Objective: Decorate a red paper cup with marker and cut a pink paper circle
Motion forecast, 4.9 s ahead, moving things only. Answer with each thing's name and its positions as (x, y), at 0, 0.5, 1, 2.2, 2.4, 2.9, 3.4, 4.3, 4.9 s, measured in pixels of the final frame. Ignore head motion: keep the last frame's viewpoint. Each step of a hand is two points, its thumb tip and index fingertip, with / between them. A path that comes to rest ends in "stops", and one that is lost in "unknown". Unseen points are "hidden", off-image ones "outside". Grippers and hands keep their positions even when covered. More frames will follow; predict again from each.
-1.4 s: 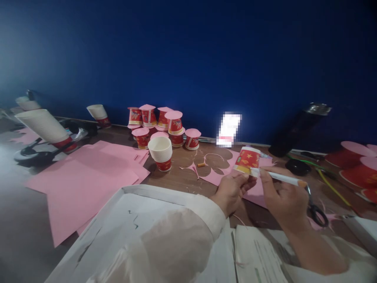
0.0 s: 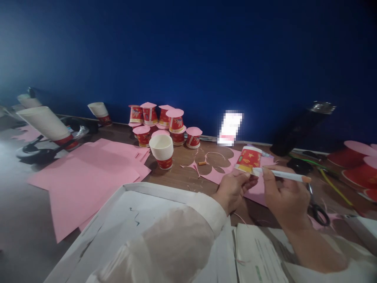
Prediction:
white marker with orange end: (282, 175) (280, 175) (275, 175) (277, 174) (276, 174) (278, 175) (275, 174) (273, 173) (283, 174)
left hand: (255, 172)/(253, 172) (254, 171)/(252, 173) (253, 170)/(249, 172) (253, 172)/(250, 175) (254, 172)/(251, 175) (255, 173)/(251, 177) (257, 173)/(253, 178) (254, 178)/(253, 182) (257, 173)/(252, 178)
right hand: (264, 170)/(264, 170) (263, 170)/(263, 170) (261, 171)/(261, 171) (261, 170)/(260, 169) (260, 170)/(258, 169) (261, 171)/(259, 170) (259, 170)/(257, 169) (256, 168)/(255, 168) (266, 169)/(265, 168)

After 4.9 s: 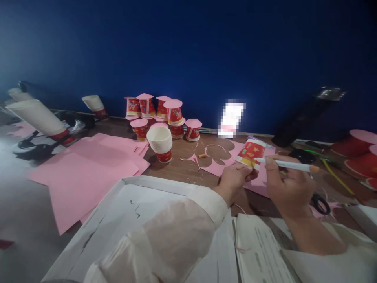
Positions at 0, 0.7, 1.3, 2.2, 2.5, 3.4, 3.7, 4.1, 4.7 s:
left hand: (259, 164)/(253, 169) (258, 164)/(254, 167) (253, 165)/(254, 165) (250, 166)/(253, 163) stops

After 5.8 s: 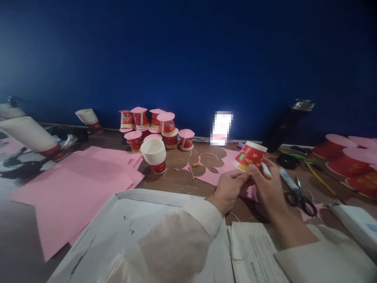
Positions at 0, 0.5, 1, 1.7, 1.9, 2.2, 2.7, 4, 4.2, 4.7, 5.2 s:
red patterned paper cup: (250, 157) (221, 149) (236, 150) (260, 163) (258, 164) (250, 169) (234, 163) stops
white marker with orange end: (265, 169) (274, 171) (275, 171) hidden hidden hidden (277, 174) (263, 176) stops
left hand: (253, 170)/(252, 174) (225, 159)/(226, 161) (237, 160)/(236, 164) (269, 181)/(266, 173) (247, 164)/(255, 163) (235, 158)/(255, 160) (221, 153)/(236, 153) (230, 158)/(233, 156) stops
right hand: (249, 163)/(260, 158) (263, 162)/(267, 158) (258, 162)/(264, 157) (277, 156)/(258, 157) (275, 157)/(254, 158) (261, 160)/(249, 161) (265, 168)/(270, 152) (248, 170)/(246, 162) stops

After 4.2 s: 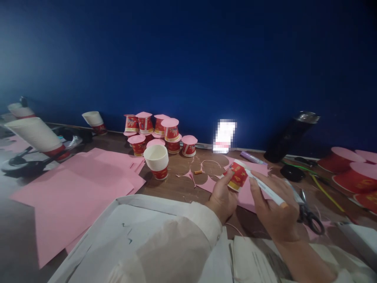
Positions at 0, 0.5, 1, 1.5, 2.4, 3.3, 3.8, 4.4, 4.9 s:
white marker with orange end: (266, 189) (265, 188) (264, 188) (264, 188) (277, 186) (271, 184) (269, 184) (268, 186) (266, 186)

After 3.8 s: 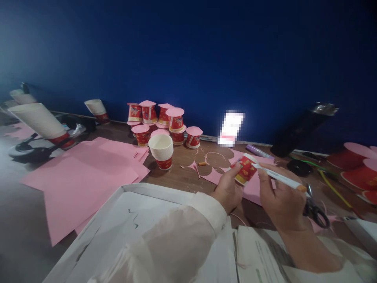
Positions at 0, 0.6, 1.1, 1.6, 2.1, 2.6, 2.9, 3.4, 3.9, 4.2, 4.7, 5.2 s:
white marker with orange end: (279, 177) (278, 179) (276, 178) (273, 178) (273, 179) (292, 179) (289, 179) stops
left hand: (241, 162)/(244, 160) (240, 163)/(244, 160) (240, 163)/(243, 161) (239, 163)/(243, 160) (239, 163)/(242, 160) (246, 162)/(245, 160) (250, 167)/(247, 163) (249, 168)/(247, 164) (248, 167)/(248, 162) (247, 166)/(247, 161) stops
right hand: (259, 170)/(257, 166) (257, 171)/(256, 167) (255, 172)/(255, 167) (253, 173)/(253, 169) (255, 173)/(253, 168) (271, 172)/(268, 166) (267, 171)/(265, 166) stops

